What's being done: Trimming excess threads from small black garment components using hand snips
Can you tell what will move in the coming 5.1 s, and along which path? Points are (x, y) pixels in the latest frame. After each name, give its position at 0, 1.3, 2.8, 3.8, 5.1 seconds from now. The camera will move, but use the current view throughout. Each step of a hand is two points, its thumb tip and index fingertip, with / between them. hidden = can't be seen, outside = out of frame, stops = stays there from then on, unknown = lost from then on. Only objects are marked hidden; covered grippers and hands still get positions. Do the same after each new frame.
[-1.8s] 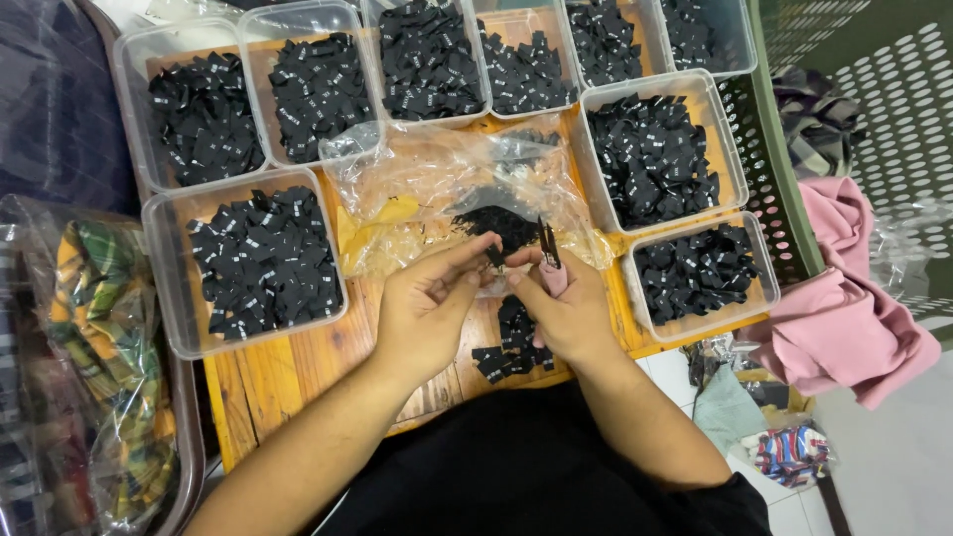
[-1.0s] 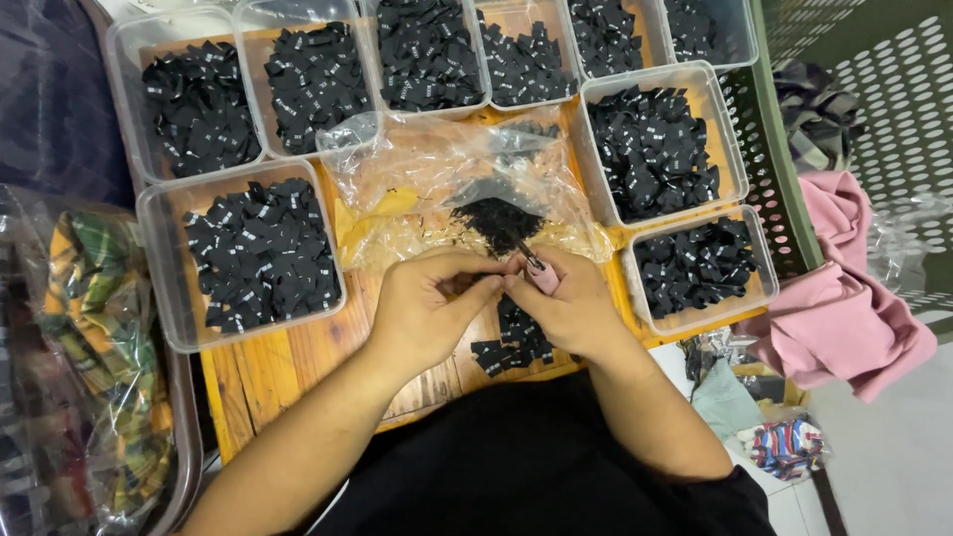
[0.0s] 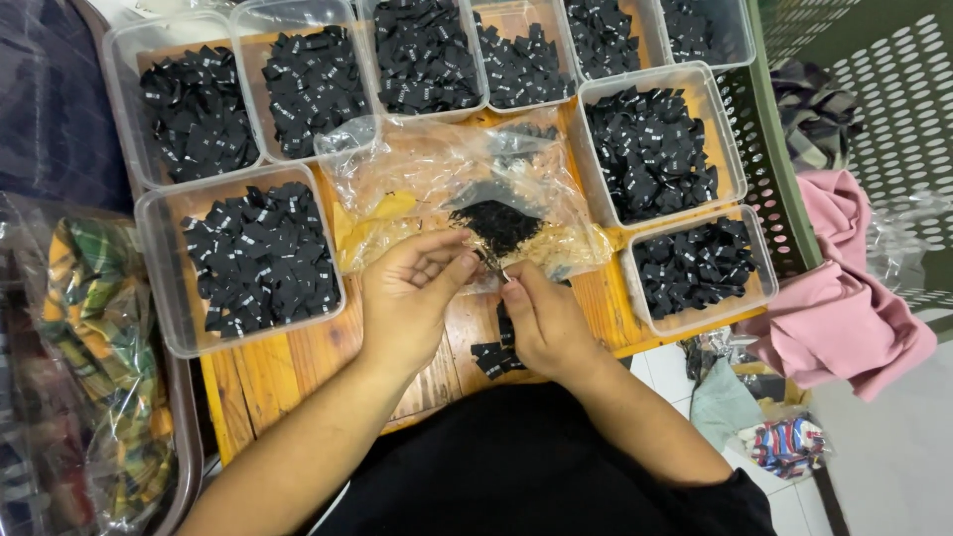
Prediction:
pink-handled thread snips: (502, 275) (495, 275) (600, 401) (566, 293) (513, 326)
small black fabric label: (482, 258) (479, 259) (476, 251) (348, 247) hidden
left hand: (472, 257)/(464, 229) (473, 263)/(455, 217) (465, 259)/(467, 229) (347, 250)/(338, 244) (430, 284)/(439, 279)
right hand: (514, 282)/(499, 284) (507, 279)/(500, 304) (622, 347)/(572, 424) (535, 317)/(563, 301) (502, 345)/(511, 325)

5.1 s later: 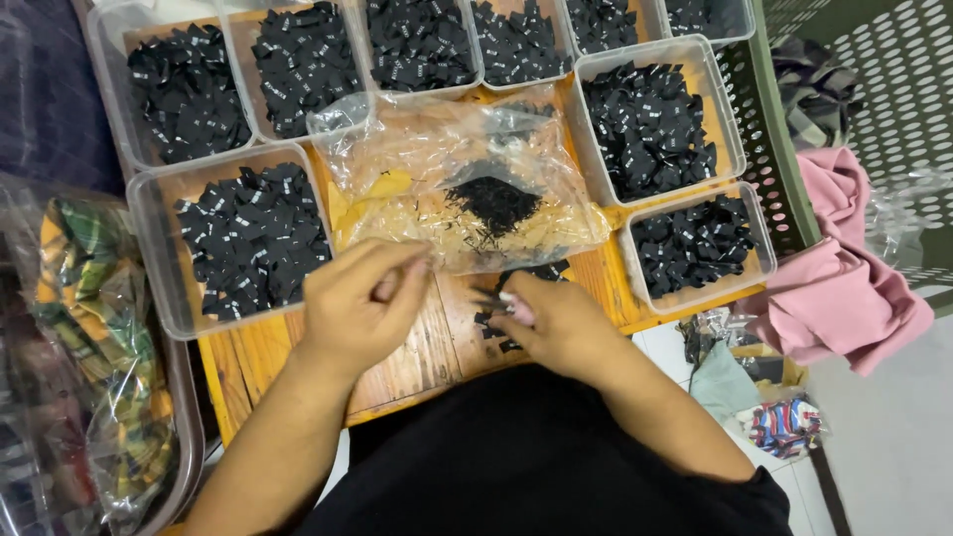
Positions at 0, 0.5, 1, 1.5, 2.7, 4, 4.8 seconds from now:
pink-handled thread snips: (511, 305) (560, 266) (572, 264) (582, 253) (520, 264) (507, 266) (532, 240)
small black fabric label: hidden (507, 290) (517, 283) (509, 274) (490, 254) (490, 253) (475, 243)
left hand: (426, 259)/(435, 254) (505, 313)/(512, 277) (501, 301)/(507, 278) (494, 285)/(501, 251) (484, 259)/(484, 241) (483, 256)/(480, 247) (453, 240)/(475, 233)
right hand: (500, 323)/(509, 304) (515, 291)/(533, 279) (526, 291)/(556, 285) (527, 280)/(563, 270) (530, 271)/(513, 277) (518, 268)/(512, 293) (546, 246)/(542, 278)

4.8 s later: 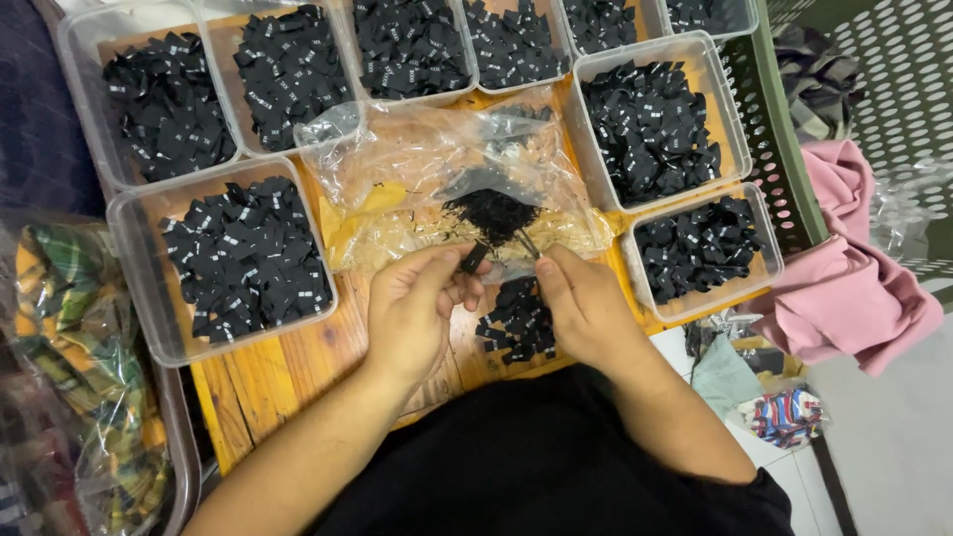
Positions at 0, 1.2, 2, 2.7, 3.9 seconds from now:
pink-handled thread snips: (533, 252) (565, 241) (566, 248) (553, 263) (522, 282)
small black fabric label: hidden hidden hidden (502, 292) (492, 273)
left hand: (451, 255)/(474, 248) (486, 330)/(492, 327) (503, 350)/(492, 325) (498, 298)/(505, 283) (485, 278)/(492, 268)
right hand: (547, 258)/(544, 290) (583, 247)/(568, 285) (580, 256)/(564, 291) (572, 266)/(550, 304) (532, 296)/(542, 308)

